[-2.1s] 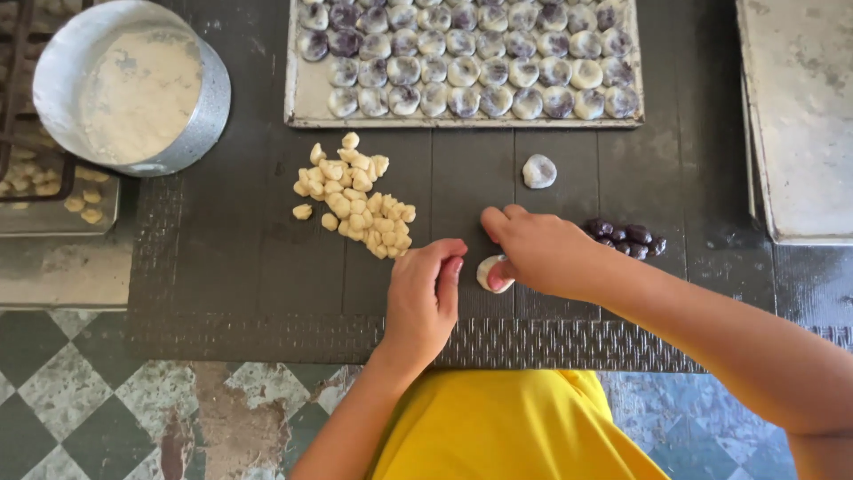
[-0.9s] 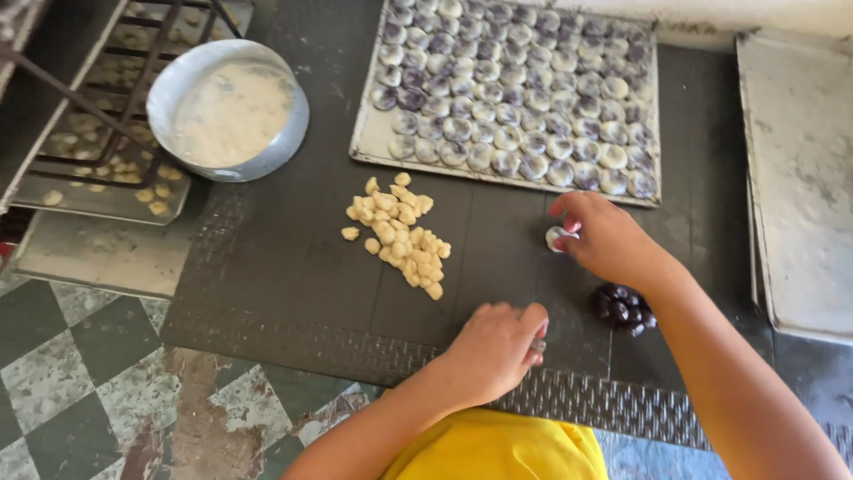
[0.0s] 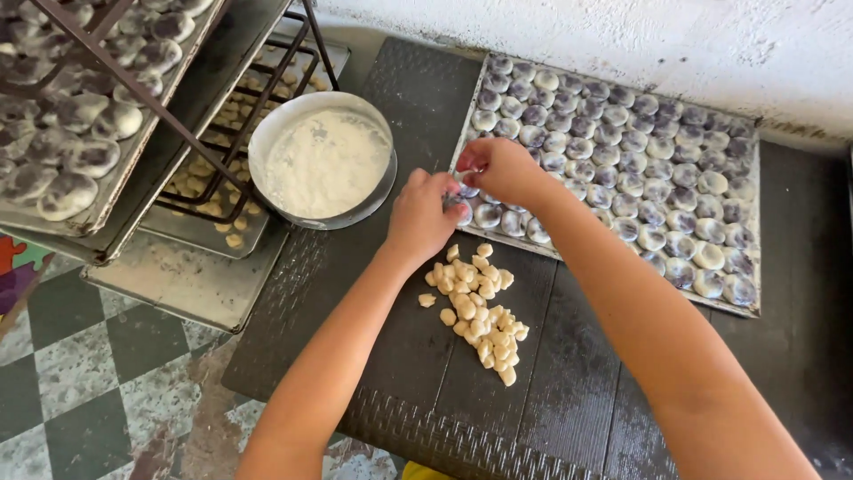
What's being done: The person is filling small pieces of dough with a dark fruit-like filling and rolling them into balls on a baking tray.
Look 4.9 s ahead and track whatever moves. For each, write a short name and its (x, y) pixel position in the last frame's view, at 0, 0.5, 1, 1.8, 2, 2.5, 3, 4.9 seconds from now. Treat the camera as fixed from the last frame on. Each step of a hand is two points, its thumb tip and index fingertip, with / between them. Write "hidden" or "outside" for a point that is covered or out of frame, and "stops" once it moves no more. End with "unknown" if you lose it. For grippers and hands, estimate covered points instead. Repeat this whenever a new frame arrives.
baking tray full of filled dough rounds: (613, 176) (613, 176) (617, 186) (632, 203) (602, 225) outside outside hidden
left hand: (463, 212)/(453, 194) (452, 207)/(450, 183) (468, 175)/(448, 188) (462, 158)/(465, 173) (336, 345)/(414, 263) outside outside (257, 342)/(275, 350)
right hand: (462, 183)/(458, 168) (457, 238)/(454, 197) (700, 211)/(736, 192) outside/(787, 285) outside/(789, 307) (428, 434)/(314, 369) outside outside

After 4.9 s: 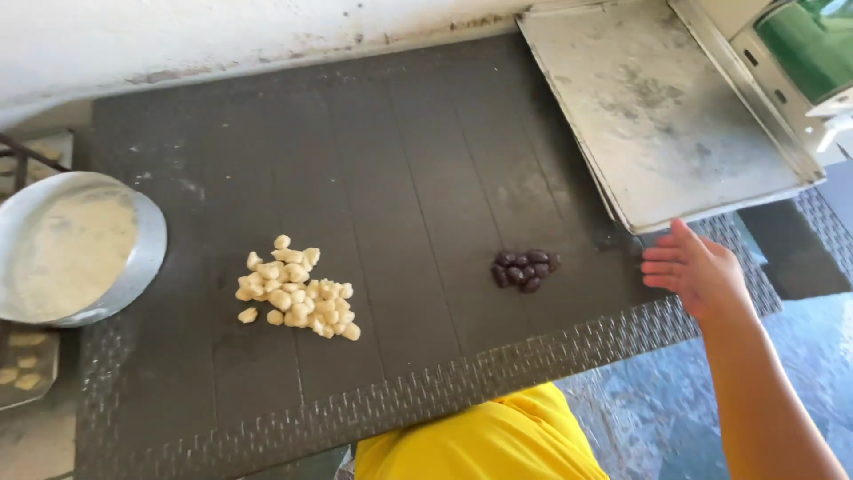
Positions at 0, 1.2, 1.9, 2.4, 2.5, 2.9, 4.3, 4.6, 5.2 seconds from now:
empty metal baking tray: (662, 113) (534, 160) (406, 113) (389, 135) stops
small dough piece: hidden hidden hidden (440, 311) (455, 312) hidden (436, 319) (443, 328) (438, 321)
left hand: (41, 442)/(73, 439) (341, 344)/(352, 349) (282, 234)/(286, 235) (436, 323)/(435, 308) (440, 322)/(443, 311) (442, 356)/(426, 311) (440, 330)/(432, 316) (433, 331)/(427, 316) (431, 318)/(422, 311)
right hand: (675, 220)/(657, 246) (661, 255)/(644, 225) (533, 126)/(539, 130) (466, 313)/(452, 275) (458, 316)/(447, 307) (430, 332)/(424, 316) (435, 324)/(428, 296) (439, 343)/(434, 314) (435, 335)/(432, 314)

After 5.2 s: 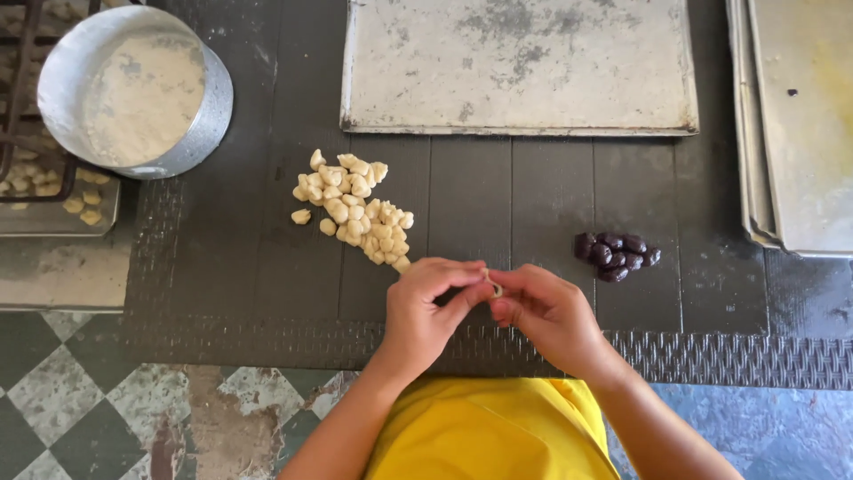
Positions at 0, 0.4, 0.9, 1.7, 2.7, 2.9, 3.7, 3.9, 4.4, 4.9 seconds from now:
small dough piece: (493, 287) (491, 289) (489, 291) (509, 191) stops
small dough piece: (301, 216) (301, 216) (301, 216) (468, 279) (489, 287) (489, 287) (486, 287) (478, 288) (504, 291) (483, 286)
left hand: (493, 287)/(486, 278) (490, 288)/(485, 285) (306, 232)/(291, 215) (475, 289)/(465, 257) (487, 287)/(483, 272) (483, 286)/(483, 281) (482, 282)/(478, 278) (484, 298)/(480, 275) (500, 312)/(493, 284) (489, 301)/(489, 293)
right hand: (488, 304)/(490, 279) (494, 285)/(493, 276) (479, 300)/(482, 253) (476, 277)/(477, 265) (571, 247)/(575, 223) (576, 236)/(575, 225) (504, 300)/(494, 292) (482, 295)/(481, 276) (506, 295)/(506, 281) (505, 281)/(492, 277)

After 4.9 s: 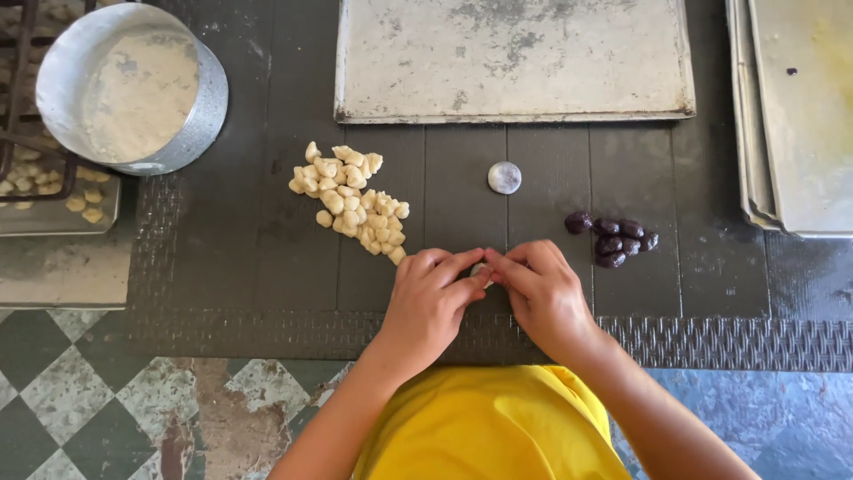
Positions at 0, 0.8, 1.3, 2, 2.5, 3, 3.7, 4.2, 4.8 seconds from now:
small dough piece: (481, 272) (487, 282) (543, 172) stops
small dough piece: hidden hidden (478, 258) (488, 267) (488, 265) (484, 274) (506, 277) (488, 277) (482, 289)
dark purple filling piece: hidden hidden hidden hidden (489, 265) (497, 270) (509, 276) hidden hidden
left hand: (487, 286)/(486, 279) (413, 213)/(410, 209) (476, 272)/(467, 263) (494, 306)/(481, 259) (484, 257)/(481, 256) (485, 277)/(484, 266) (512, 284)/(507, 258) (486, 274)/(484, 255) (336, 238)/(329, 224)
right hand: (502, 267)/(489, 263) (480, 291)/(478, 252) (520, 216)/(532, 210) (504, 287)/(499, 249) (492, 279)/(490, 264) (485, 279)/(487, 269) (516, 279)/(505, 268) (493, 282)/(501, 235) (472, 294)/(476, 250)

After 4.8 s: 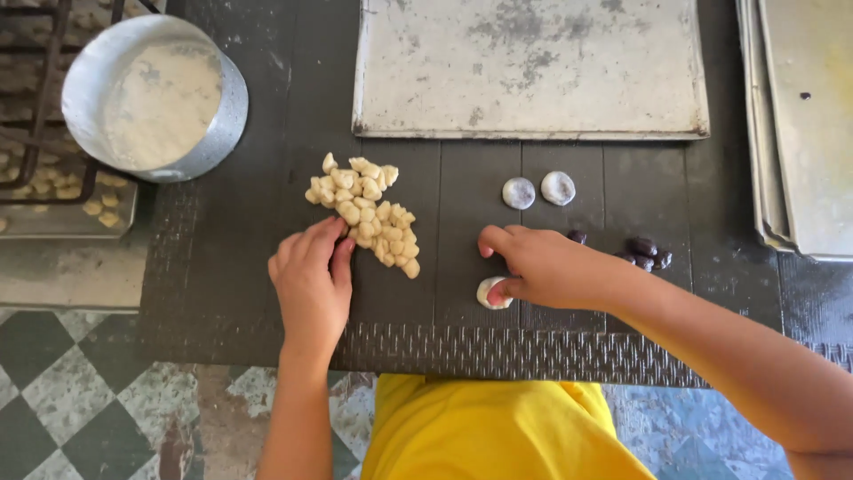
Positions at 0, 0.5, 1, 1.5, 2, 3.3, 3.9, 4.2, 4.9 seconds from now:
small dough piece: (494, 293) (510, 279) (611, 171) stops
small dough piece: (337, 231) (334, 241) (425, 262) (512, 283) (511, 282) hidden (501, 271) (505, 274) (723, 145)
small dough piece: (329, 163) (329, 163) (329, 163) (329, 163) (329, 163) (329, 163) (329, 163) (330, 146) (429, 235)
dark purple filling piece: (576, 237) (576, 237) (576, 237) (576, 237) (516, 285) hidden hidden hidden hidden
left hand: (351, 240)/(344, 226) (346, 246)/(336, 236) (503, 291)/(510, 260) (512, 332)/(514, 271) (503, 276)/(503, 275) (507, 282)/(506, 275) (431, 243)/(452, 222) (329, 152)/(321, 139) (427, 251)/(426, 231)
right hand: (486, 299)/(491, 255) (512, 287)/(512, 280) (510, 277)/(508, 270) (516, 314)/(513, 270) (515, 294)/(512, 279) (516, 277)/(508, 262) (497, 280)/(497, 229) (504, 282)/(502, 238) (706, 159)/(711, 165)

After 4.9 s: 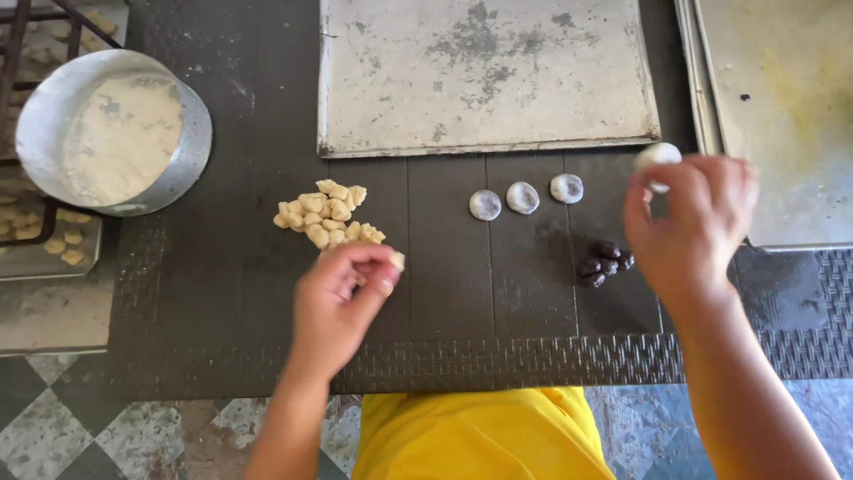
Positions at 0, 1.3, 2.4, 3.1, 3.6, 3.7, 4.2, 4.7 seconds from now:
small dough piece: (657, 161) (603, 190) stops
small dough piece: (396, 260) (473, 298) (494, 297) (482, 298) (474, 304) (476, 311) (452, 271) (425, 203)
small dough piece: (384, 285) (384, 285) (384, 285) (384, 285) (384, 285) (384, 285) (383, 295) (452, 296)
dark purple filling piece: hidden (588, 271) (489, 300) hidden hidden hidden hidden hidden
left hand: (395, 276)/(393, 257) (487, 331)/(485, 293) (485, 313)/(480, 285) (480, 299)/(480, 295) (381, 281)/(389, 274) (370, 291)/(374, 287) (387, 302)/(376, 294) (450, 314)/(452, 284)
right hand: (646, 173)/(650, 179) (611, 256)/(594, 235) (497, 300)/(496, 285) (493, 301)/(488, 261) (474, 313)/(479, 263) (473, 320)/(472, 274) (456, 279)/(458, 278) (464, 307)/(460, 296)

